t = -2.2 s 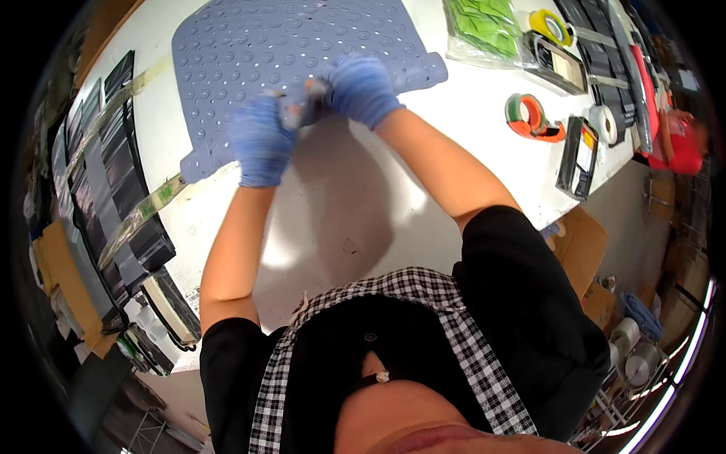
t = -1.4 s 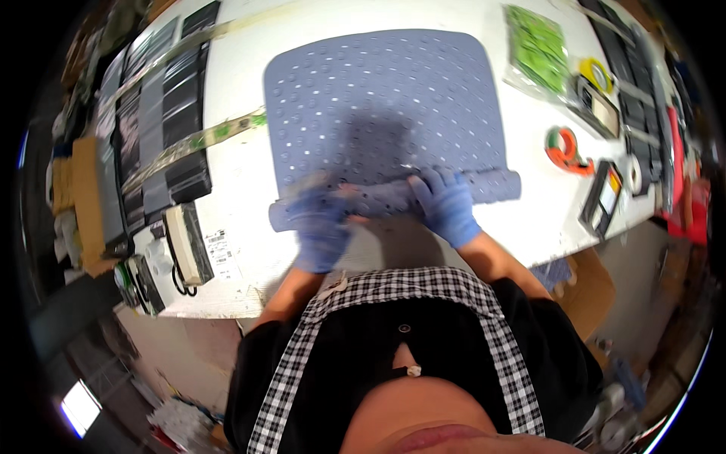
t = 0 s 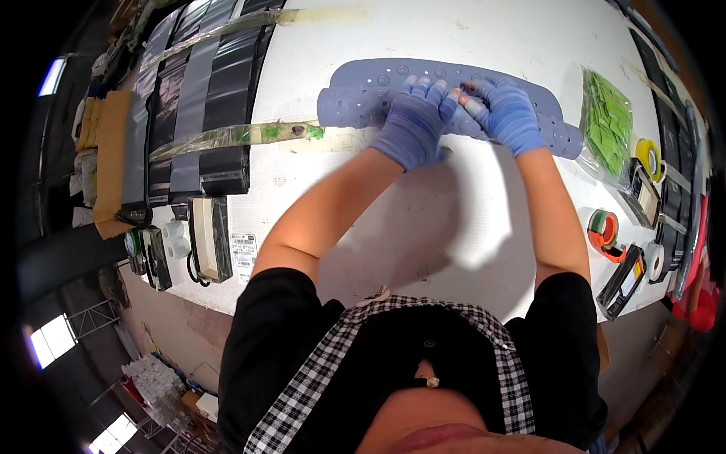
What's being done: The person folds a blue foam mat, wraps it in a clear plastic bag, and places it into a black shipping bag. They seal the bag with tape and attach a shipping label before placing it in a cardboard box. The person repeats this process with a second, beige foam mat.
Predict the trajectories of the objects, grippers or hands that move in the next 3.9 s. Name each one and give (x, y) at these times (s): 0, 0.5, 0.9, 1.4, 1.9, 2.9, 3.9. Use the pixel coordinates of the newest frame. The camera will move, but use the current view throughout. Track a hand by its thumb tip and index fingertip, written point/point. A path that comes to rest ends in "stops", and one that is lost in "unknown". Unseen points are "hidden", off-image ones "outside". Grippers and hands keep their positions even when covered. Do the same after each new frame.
blue foam mat: (451, 104) (466, 182) (441, 270) (438, 233) (440, 230) (465, 246) (438, 255)
clear plastic bag: hidden hidden hidden (517, 294) (519, 277) (641, 312) (446, 99)
left hand: (446, 128)/(453, 87) (451, 216)/(445, 162) (418, 298)/(422, 252) (413, 279)/(421, 231) (437, 265)/(440, 221) (449, 284)/(459, 236) (453, 262)/(463, 242)
right hand: (459, 102)/(471, 75) (467, 200)/(469, 179) (455, 293)/(464, 269) (503, 307)/(503, 309) (516, 288)/(521, 286) (634, 321)/(642, 318) (467, 147)/(467, 108)

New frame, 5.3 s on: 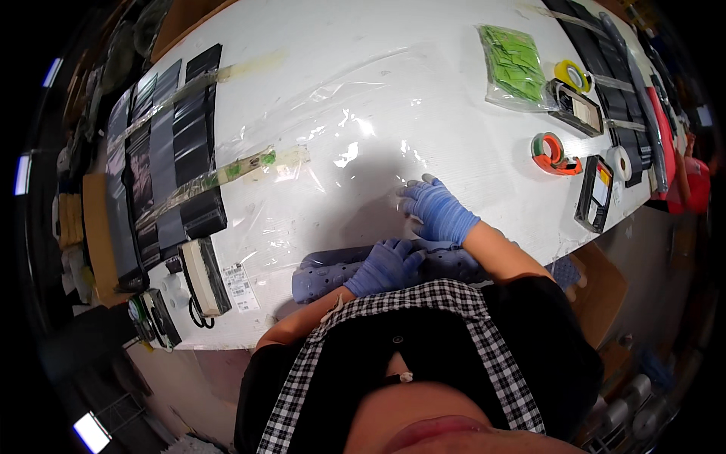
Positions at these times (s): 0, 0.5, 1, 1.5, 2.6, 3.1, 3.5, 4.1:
blue foam mat: (391, 268) (397, 266) (397, 266) (404, 271) stops
clear plastic bag: (346, 159) (356, 155) (363, 149) (385, 172) (387, 208) (389, 213) (390, 217) (390, 220)
left hand: (416, 268)/(423, 252) (357, 190)/(355, 164) (322, 98)/(310, 82) (373, 281)/(372, 253) (267, 230)/(262, 225) (274, 257)/(266, 241) (273, 264)/(260, 251) (271, 260)/(254, 249)
right hand: (414, 226)/(403, 214) (391, 237)/(381, 203) (389, 245)/(379, 214) (386, 239)/(378, 207) (504, 208)/(527, 200) (514, 222)/(524, 209) (516, 228)/(528, 210) (521, 232)/(530, 216)

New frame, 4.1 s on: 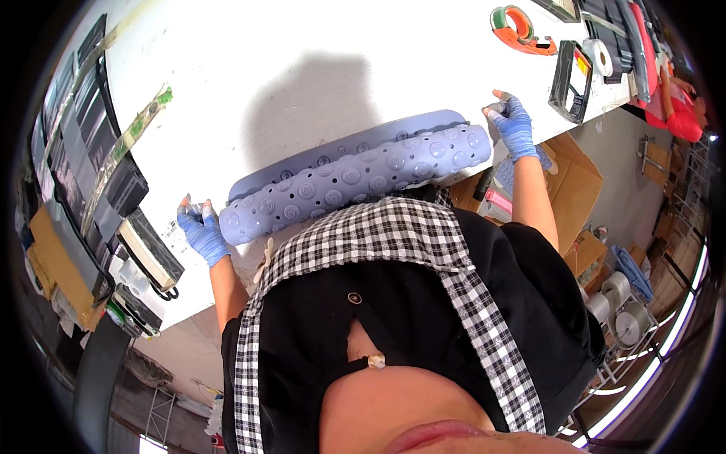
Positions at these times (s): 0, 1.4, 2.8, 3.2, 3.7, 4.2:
blue foam mat: (356, 175) (320, 81) (338, 135) (339, 143) (340, 145) (342, 126)
clear plastic bag: (323, 116) (316, 70) (331, 131) (330, 138) (327, 138) (337, 125)
thin clear peel-off strip: hidden hidden hidden (314, 96) (308, 84) (622, 200)
left hand: (206, 204)/(186, 199) (305, 119)/(287, 67) (324, 164)/(298, 112) (329, 170)/(305, 114) (329, 169)/(305, 116) (328, 160)/(302, 109)
right hand: (485, 112)/(493, 94) (332, 68)/(339, 44) (320, 91)/(316, 78) (319, 95)/(322, 82) (302, 69)/(308, 60) (601, 227)/(607, 228)

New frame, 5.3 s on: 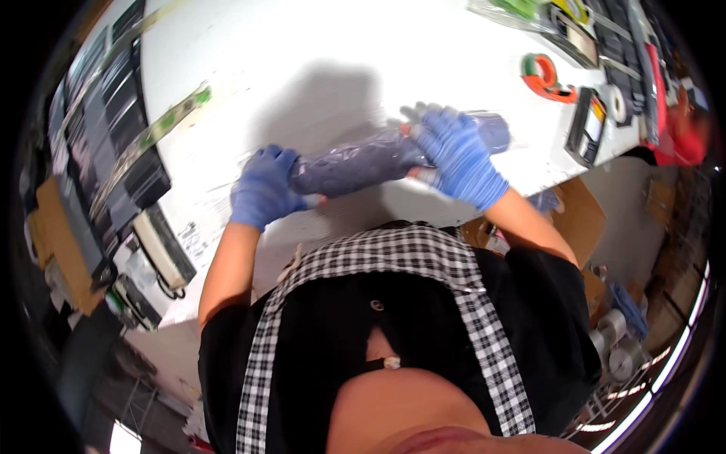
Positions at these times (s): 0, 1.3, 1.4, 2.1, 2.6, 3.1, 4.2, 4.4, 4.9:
blue foam mat: (369, 162) (400, 112) (404, 110) (426, 154) (493, 227) (422, 228) (440, 234) (435, 224) (429, 190)
clear plastic bag: (369, 160) (394, 102) (399, 100) (422, 146) (495, 219) (419, 224) (440, 234) (435, 224) (429, 190)
dark grey shipping bag: hidden (94, 194) (94, 184) (152, 126) (363, 36) (380, 66) (417, 73) (419, 65) (423, 37)
left hand: (317, 196)/(292, 158) (137, 209)/(128, 201) (136, 210)/(128, 203) unknown
right hand: (407, 174)/(407, 122) (420, 170)/(448, 131) (417, 169)/(447, 130) (430, 204)/(443, 168) (477, 287)/(492, 251) (448, 284)/(462, 254) (446, 297)/(473, 255) (437, 297)/(464, 252) (428, 276)/(458, 230)

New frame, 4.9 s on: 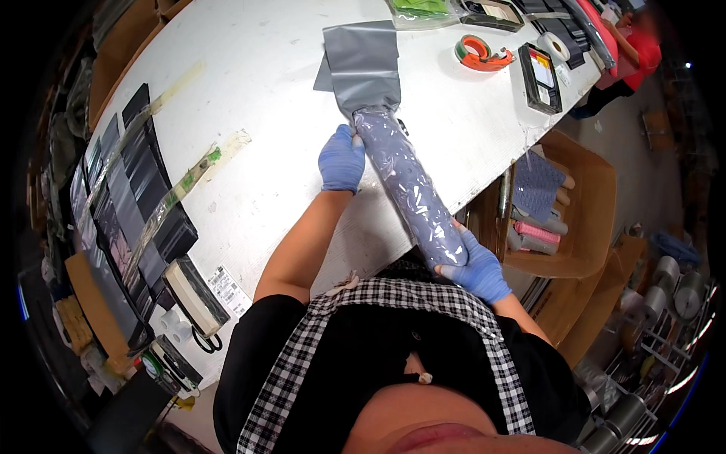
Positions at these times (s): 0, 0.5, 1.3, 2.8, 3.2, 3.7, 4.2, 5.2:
blue foam mat: (411, 187) (343, 161) (348, 152) (401, 210) (394, 193) (387, 192) (384, 189) (386, 184)
clear plastic bag: (411, 187) (343, 161) (348, 152) (405, 215) (407, 207) (406, 212) (403, 212) (404, 203)
dark grey shipping bag: (363, 70) (280, 47) (291, 59) (321, 108) (331, 92) stops
small white label: hidden hidden hidden (549, 95) (549, 95) (533, 94) (536, 92) (506, 123)
left hand: (358, 136)/(350, 135) (276, 103)/(269, 96) (296, 126)/(294, 126) (187, 54)/(187, 47) (390, 210)/(371, 175) (372, 199)/(358, 176) (366, 198)/(354, 175) (358, 178)/(351, 156)
right hand: (438, 269)/(455, 219) (349, 103)/(349, 92) (342, 105)/(344, 103) (401, 239)/(411, 201) (535, 94)/(537, 91) (529, 103)/(528, 97) (534, 95)/(533, 97) (501, 125)/(489, 114)

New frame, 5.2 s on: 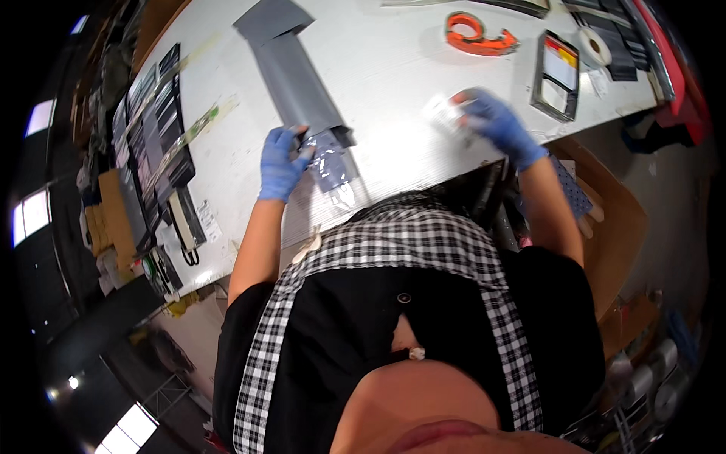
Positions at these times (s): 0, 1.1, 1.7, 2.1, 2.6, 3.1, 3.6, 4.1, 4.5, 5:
blue foam mat: (326, 159) (331, 170) (331, 170) hidden hidden hidden (349, 164) hidden hidden hidden
clear plastic bag: (335, 179) (341, 197) (341, 197) (341, 197) (341, 197) (341, 197) (348, 175) hidden hidden hidden
dark grey shipping bag: (289, 74) (290, 82) (290, 71) (286, 68) (285, 79) (285, 81) (306, 83) (279, 64) (279, 95) (299, 144)
small white label: (446, 115) (324, 147) (326, 149) (325, 144) hidden hidden hidden hidden hidden hidden
left hand: (309, 149)/(304, 129) (319, 141)/(315, 129) (310, 135)/(305, 128) (317, 136)/(309, 130) (315, 131)/(309, 127) (316, 133)/(310, 128) (326, 154)/(327, 155) (320, 162)/(323, 155) (323, 206)/(325, 197) (329, 254)/(328, 254)
right hand: (461, 117)/(454, 103) (337, 147)/(340, 145) (330, 147)/(330, 140) (320, 165)/(326, 133) (320, 167)/(327, 129) (323, 165)/(327, 127) (357, 207)/(352, 188) (289, 113)/(298, 105) (333, 186)/(341, 172) (365, 242)/(376, 236)

